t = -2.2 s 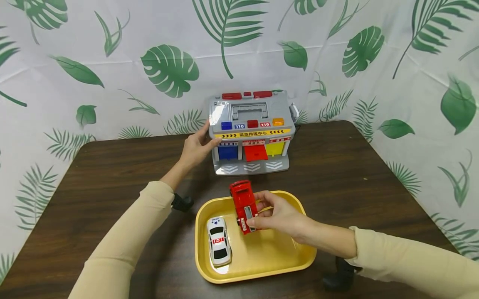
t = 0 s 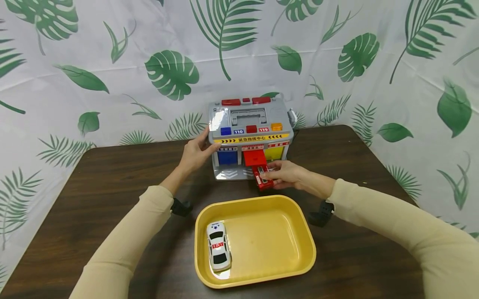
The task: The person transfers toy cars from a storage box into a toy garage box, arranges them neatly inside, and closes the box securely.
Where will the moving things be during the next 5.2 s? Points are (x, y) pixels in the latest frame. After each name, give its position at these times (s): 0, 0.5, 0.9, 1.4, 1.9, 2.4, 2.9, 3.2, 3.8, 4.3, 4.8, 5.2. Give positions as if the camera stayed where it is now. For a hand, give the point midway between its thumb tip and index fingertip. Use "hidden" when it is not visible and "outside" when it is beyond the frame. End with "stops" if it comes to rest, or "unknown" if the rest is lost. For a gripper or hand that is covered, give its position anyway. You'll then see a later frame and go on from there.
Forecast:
right hand: (266, 170) (264, 167) (263, 168) (264, 169) (264, 167) (265, 165) (264, 165) (263, 164) (261, 161) (269, 157) (281, 153) (280, 153)

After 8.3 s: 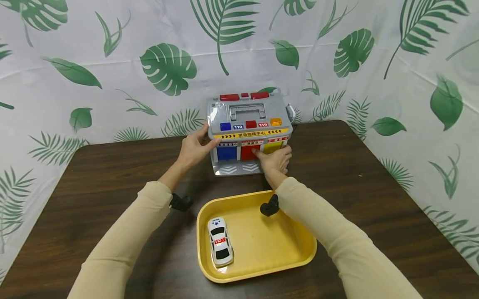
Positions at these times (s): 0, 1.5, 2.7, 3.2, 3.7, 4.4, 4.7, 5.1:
right hand: (272, 146) (272, 146) (273, 146) (275, 146) (296, 139) (276, 119) (257, 119) (243, 125)

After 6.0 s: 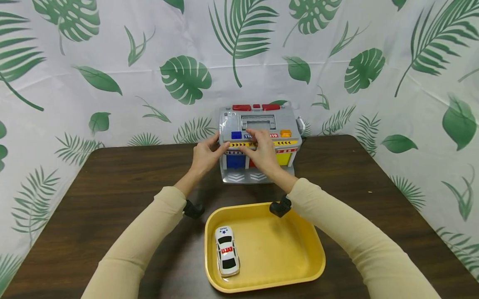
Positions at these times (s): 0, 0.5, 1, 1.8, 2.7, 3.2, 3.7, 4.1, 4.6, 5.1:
right hand: (244, 139) (242, 140) (240, 140) (239, 141) (239, 141) (239, 141) (239, 141) (239, 141) (244, 140) (242, 160)

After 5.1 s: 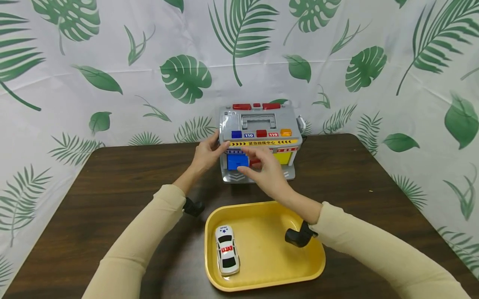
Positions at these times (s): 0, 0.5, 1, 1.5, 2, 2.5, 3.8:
right hand: (243, 160) (240, 196) (238, 235) (234, 242) stops

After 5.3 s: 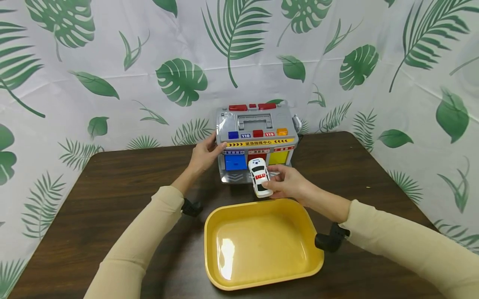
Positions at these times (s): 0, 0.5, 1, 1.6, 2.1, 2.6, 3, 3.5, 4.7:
white toy police car: (260, 177) (254, 176) (244, 177) (239, 178) (238, 176) (238, 174) (236, 174) (235, 172) hidden
right hand: (267, 177) (259, 175) (249, 175) (244, 174) (243, 173) (247, 171) (246, 171) (246, 168) (262, 161)

